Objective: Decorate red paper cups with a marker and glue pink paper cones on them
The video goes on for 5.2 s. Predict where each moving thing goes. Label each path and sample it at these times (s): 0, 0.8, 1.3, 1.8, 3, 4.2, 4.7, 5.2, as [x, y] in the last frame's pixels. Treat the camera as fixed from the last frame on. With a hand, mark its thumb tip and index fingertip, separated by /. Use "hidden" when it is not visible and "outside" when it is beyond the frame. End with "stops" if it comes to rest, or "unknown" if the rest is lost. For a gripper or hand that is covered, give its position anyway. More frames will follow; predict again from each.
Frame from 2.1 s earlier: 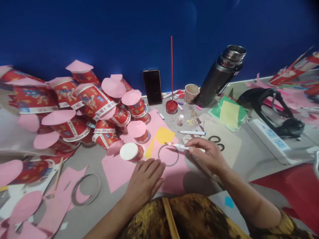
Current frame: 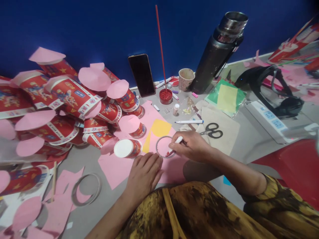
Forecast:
white marker with red tip: [175, 145] [165, 136] [159, 134] [162, 149] [203, 138] [188, 100] [178, 102] [180, 101]
thin tape ring: [165, 147] [165, 147] [165, 147] [165, 147] [165, 147] hidden hidden [123, 175]
right hand: [169, 145]/[173, 147] [161, 139]/[166, 137] [157, 137]/[162, 134] [162, 148]/[164, 146] [199, 137]/[195, 138] [192, 104]/[187, 102] [182, 104]/[181, 103] [182, 103]/[183, 100]

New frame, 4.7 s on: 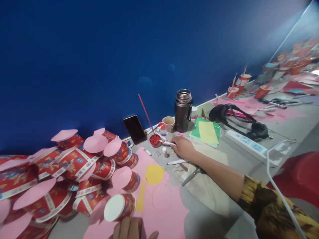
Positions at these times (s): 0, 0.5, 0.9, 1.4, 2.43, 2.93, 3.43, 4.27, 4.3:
pink paper sheet with scalloped edge: [163, 209] [163, 209] [163, 209] [168, 222] [149, 223] [131, 222] [136, 221] [131, 237] [131, 237]
black-handled scissors: [193, 175] [193, 175] [193, 175] [193, 175] [200, 163] [165, 175] [167, 183] [166, 190] [166, 190]
right hand: [172, 145]/[171, 144] [172, 145]/[172, 141] [176, 190]/[173, 183] [186, 203]/[184, 201] [198, 178]/[193, 172] [168, 188]/[169, 191] [175, 206]/[176, 199] [174, 211]/[177, 203] [174, 211]/[177, 203]

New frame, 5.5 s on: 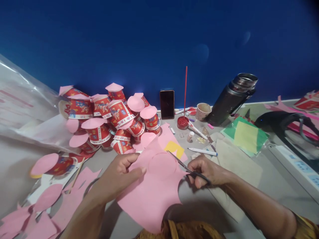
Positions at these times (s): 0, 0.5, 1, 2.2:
pink paper sheet with scalloped edge: [153, 187] [148, 189] [148, 193] [149, 193]
black-handled scissors: [188, 170] [187, 172] [189, 178] [188, 176]
left hand: [148, 169]/[148, 171] [144, 172]/[144, 171] [149, 174]/[144, 177] [149, 175]/[145, 176]
right hand: [194, 191]/[193, 184] [195, 197]/[193, 187] [199, 202]/[192, 192] [192, 200]/[191, 191]

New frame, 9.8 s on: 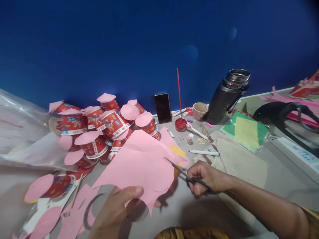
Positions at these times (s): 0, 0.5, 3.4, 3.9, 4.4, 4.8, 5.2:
pink paper sheet with scalloped edge: [141, 168] [141, 167] hidden [146, 178] [147, 179] [151, 179] [152, 175]
black-handled scissors: [186, 176] [186, 177] [188, 186] [188, 188] [188, 190] [188, 192] [187, 186]
left hand: [138, 192]/[142, 198] [134, 182]/[133, 179] unknown
right hand: [191, 198]/[194, 191] [191, 201]/[195, 193] [198, 210]/[199, 201] [199, 211]/[199, 204] [200, 214]/[200, 205] [201, 220]/[200, 208] [197, 212]/[199, 203]

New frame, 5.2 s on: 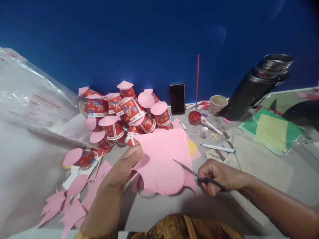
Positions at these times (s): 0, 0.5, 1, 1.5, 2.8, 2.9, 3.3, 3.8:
pink paper sheet with scalloped edge: [164, 159] [166, 150] [169, 146] stops
black-handled scissors: [197, 175] [197, 169] [197, 168] [196, 168] stops
left hand: [146, 148]/[145, 148] [168, 167]/[156, 157] [168, 158]/[156, 149] [169, 159]/[160, 149] [167, 161]/[153, 149] [169, 163]/[156, 147] [170, 160]/[161, 146] [168, 160]/[162, 147]
right hand: [206, 198]/[208, 193] [202, 194]/[203, 187] [202, 191]/[203, 184] [202, 190]/[201, 185] [201, 191]/[203, 186] stops

